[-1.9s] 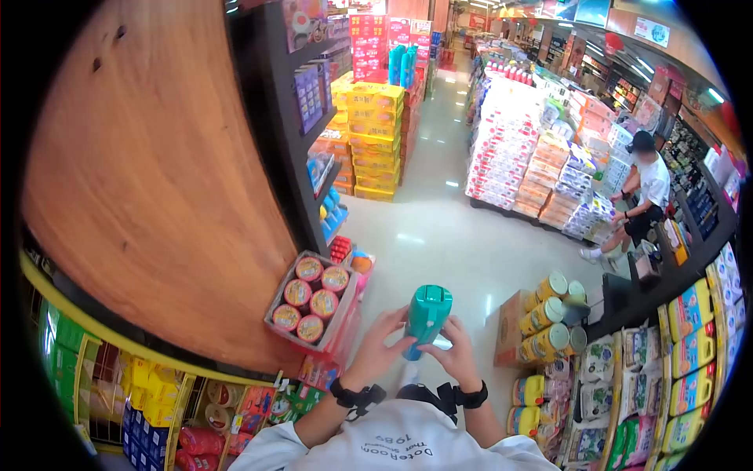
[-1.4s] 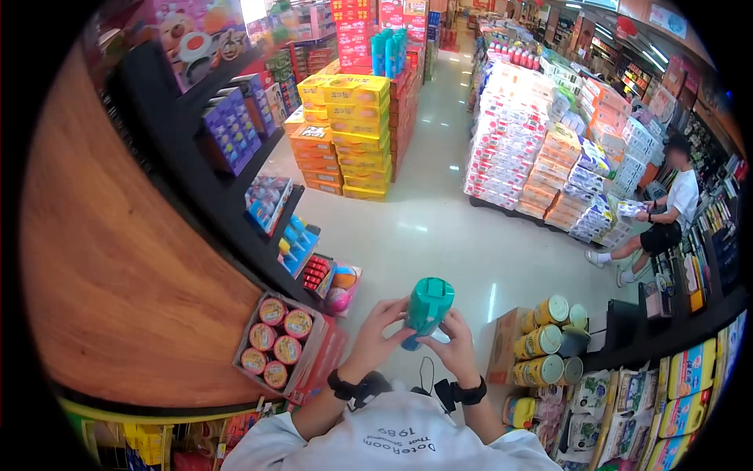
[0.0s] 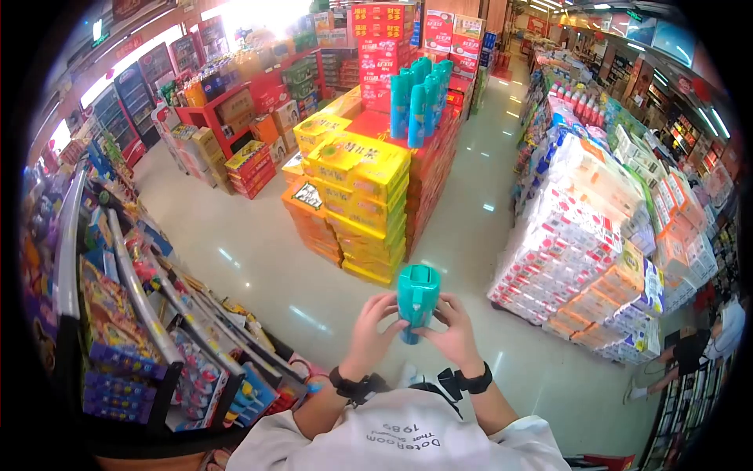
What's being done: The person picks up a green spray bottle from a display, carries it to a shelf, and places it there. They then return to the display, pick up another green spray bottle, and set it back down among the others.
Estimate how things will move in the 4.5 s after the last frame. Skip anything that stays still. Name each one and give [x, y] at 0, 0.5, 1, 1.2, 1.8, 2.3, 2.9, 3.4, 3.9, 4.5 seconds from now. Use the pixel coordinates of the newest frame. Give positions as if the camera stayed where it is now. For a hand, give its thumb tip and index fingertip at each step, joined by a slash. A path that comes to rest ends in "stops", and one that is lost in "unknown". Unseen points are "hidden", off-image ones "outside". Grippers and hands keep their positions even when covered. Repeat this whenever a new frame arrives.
teal and blue spray can: [416, 300] [428, 214] [419, 144] [417, 122] [397, 106] [387, 108] [385, 112] [384, 113] [384, 113] hidden
left hand: [404, 324]/[399, 295] [423, 229]/[417, 206] [411, 154]/[407, 135] [407, 130]/[403, 113] [391, 111]/[390, 98] [384, 113]/[382, 101] [382, 119]/[379, 106] [371, 148]/[368, 147] [372, 219]/[369, 225] [428, 421]/[427, 424]
right hand: [415, 333]/[423, 298] [431, 234]/[437, 208] [418, 157]/[424, 138] [412, 135]/[419, 118] [397, 113]/[403, 99] [390, 113]/[398, 100] [388, 120]/[396, 107] [403, 139]/[395, 137] [372, 177]/[369, 182] [388, 381]/[396, 389]

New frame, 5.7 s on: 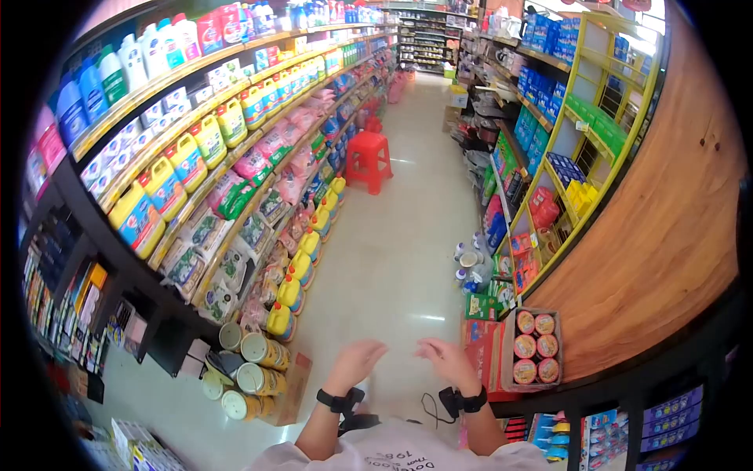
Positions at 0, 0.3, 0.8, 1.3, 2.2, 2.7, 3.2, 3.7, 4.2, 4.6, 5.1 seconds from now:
teal and blue spray can: hidden hidden hidden [539, 152] [539, 152] [539, 152] [537, 152] [535, 152] [528, 142] [501, 145] [450, 159]
left hand: [383, 350]/[383, 347] [374, 280]/[374, 283] [387, 225]/[386, 229] [419, 163]/[419, 166] [460, 126]/[460, 129] [504, 126]/[506, 128] [534, 141]/[540, 140] [534, 143]/[541, 145] [524, 132]/[534, 132] [495, 136]/[502, 136] [454, 144]/[459, 147]
right hand: [423, 349]/[419, 343] [414, 282]/[413, 279] [441, 228]/[440, 227] [474, 169]/[475, 169] [504, 144]/[506, 144] [530, 147]/[532, 147] [535, 150]/[542, 153] [534, 144]/[541, 148] [521, 134]/[529, 139] [491, 134]/[499, 138] [451, 150]/[446, 157]

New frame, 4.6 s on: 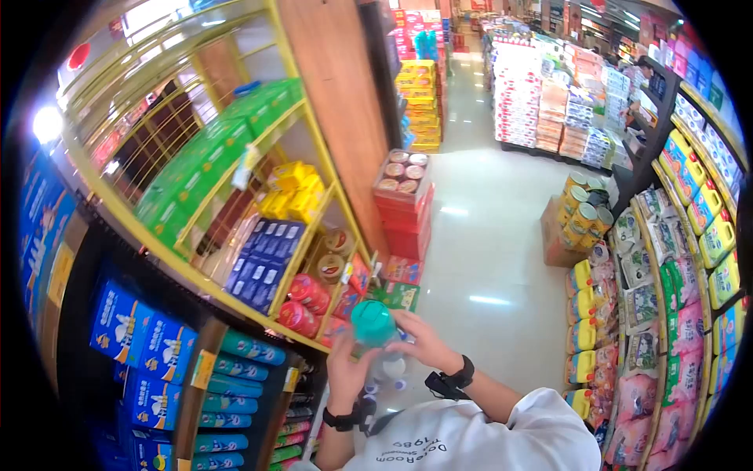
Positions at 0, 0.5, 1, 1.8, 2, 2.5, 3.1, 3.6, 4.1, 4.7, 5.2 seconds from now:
teal and blue spray can: [372, 326] [505, 255] [519, 172] [498, 102] [491, 96] [469, 75] [438, 65] [421, 56] [403, 49] [399, 43] [399, 43]
left hand: [376, 349]/[364, 332] [503, 266]/[500, 241] [514, 174]/[511, 155] [500, 103]/[494, 97] [493, 97]/[486, 91] [468, 75]/[462, 69] [440, 65]/[433, 60] [424, 58]/[418, 54] [402, 49]/[398, 46] [396, 46]/[395, 42] [397, 44]/[396, 40]
right hand: [386, 350]/[385, 310] [504, 273]/[515, 244] [518, 184]/[524, 170] [503, 103]/[502, 93] [496, 95]/[495, 87] [470, 77]/[470, 71] [442, 64]/[439, 59] [425, 53]/[422, 50] [403, 49]/[404, 46] [398, 43]/[400, 40] [398, 43]/[400, 40]

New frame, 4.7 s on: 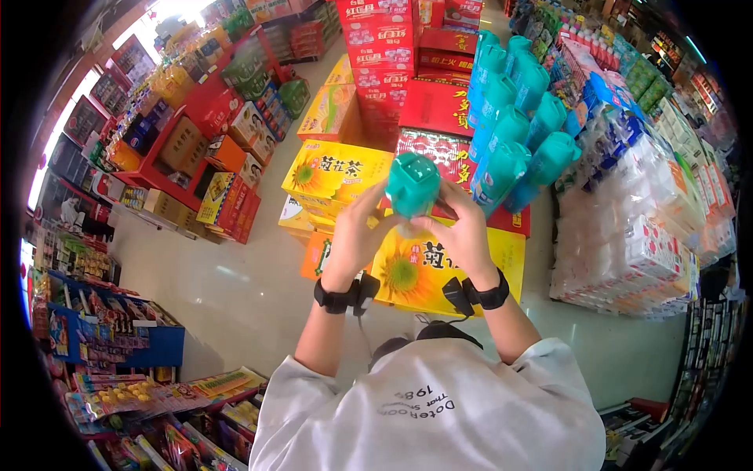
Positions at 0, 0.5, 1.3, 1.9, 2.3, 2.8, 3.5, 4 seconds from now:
teal and blue spray can: [412, 188] [411, 145] [404, 150] [399, 161] [399, 161] hidden hidden hidden
left hand: [397, 222]/[391, 182] [397, 168]/[394, 132] [389, 162]/[384, 134] [496, 314]/[500, 313] [587, 425]/[590, 425] [623, 455]/[628, 454] outside unknown
right hand: [414, 221]/[426, 184] [409, 167]/[419, 138] [409, 165]/[421, 144] [570, 362]/[572, 357] [587, 458]/[589, 456] outside outside unknown

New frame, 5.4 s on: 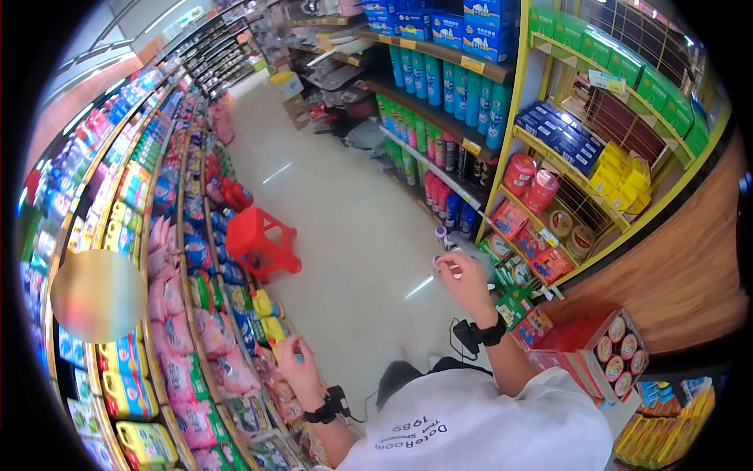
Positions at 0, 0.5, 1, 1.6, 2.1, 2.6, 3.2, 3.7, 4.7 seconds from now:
teal and blue spray can: [498, 117] [498, 117] [498, 117] [494, 117] [493, 119] [472, 116] [513, 250] [530, 387] outside
left hand: [300, 342]/[298, 337] [337, 188]/[338, 184] [421, 156]/[423, 156] [480, 127]/[483, 113] [485, 124]/[490, 113] [469, 128]/[477, 122] [483, 253]/[502, 254] [505, 370]/[531, 376] outside
right hand: [442, 265]/[439, 260] [444, 186]/[444, 178] [472, 152]/[478, 146] [488, 120]/[510, 115] [484, 122]/[503, 116] [464, 118]/[486, 107] [483, 241]/[514, 264] [507, 370]/[528, 403] outside

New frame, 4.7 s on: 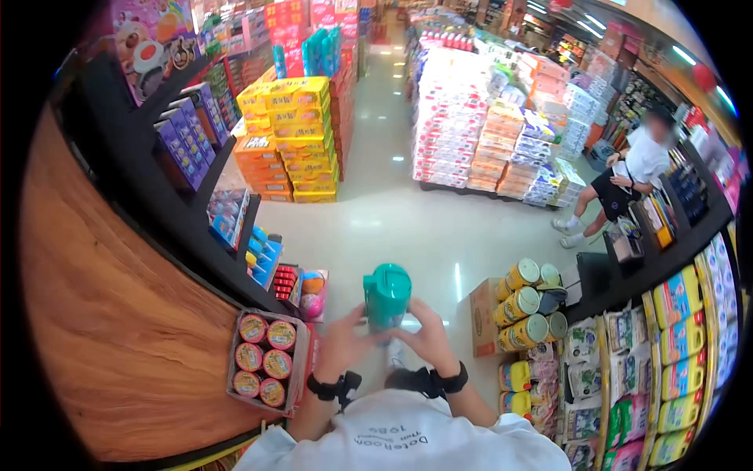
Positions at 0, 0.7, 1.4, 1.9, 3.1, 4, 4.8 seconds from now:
teal and blue spray can: [386, 299] [354, 131] [307, 83] [304, 59] [289, 48] [290, 51] [296, 44]
left hand: [388, 334]/[369, 303] [361, 176]/[347, 160] [316, 111]/[306, 103] [309, 82]/[300, 78] [290, 63]/[289, 56] [293, 65]/[290, 60] [310, 60]/[312, 64]
right hand: [388, 333]/[396, 295] [360, 168]/[361, 152] [314, 106]/[321, 95] [309, 78]/[312, 70] [290, 61]/[298, 53] [292, 69]/[298, 59] [326, 69]/[327, 70]

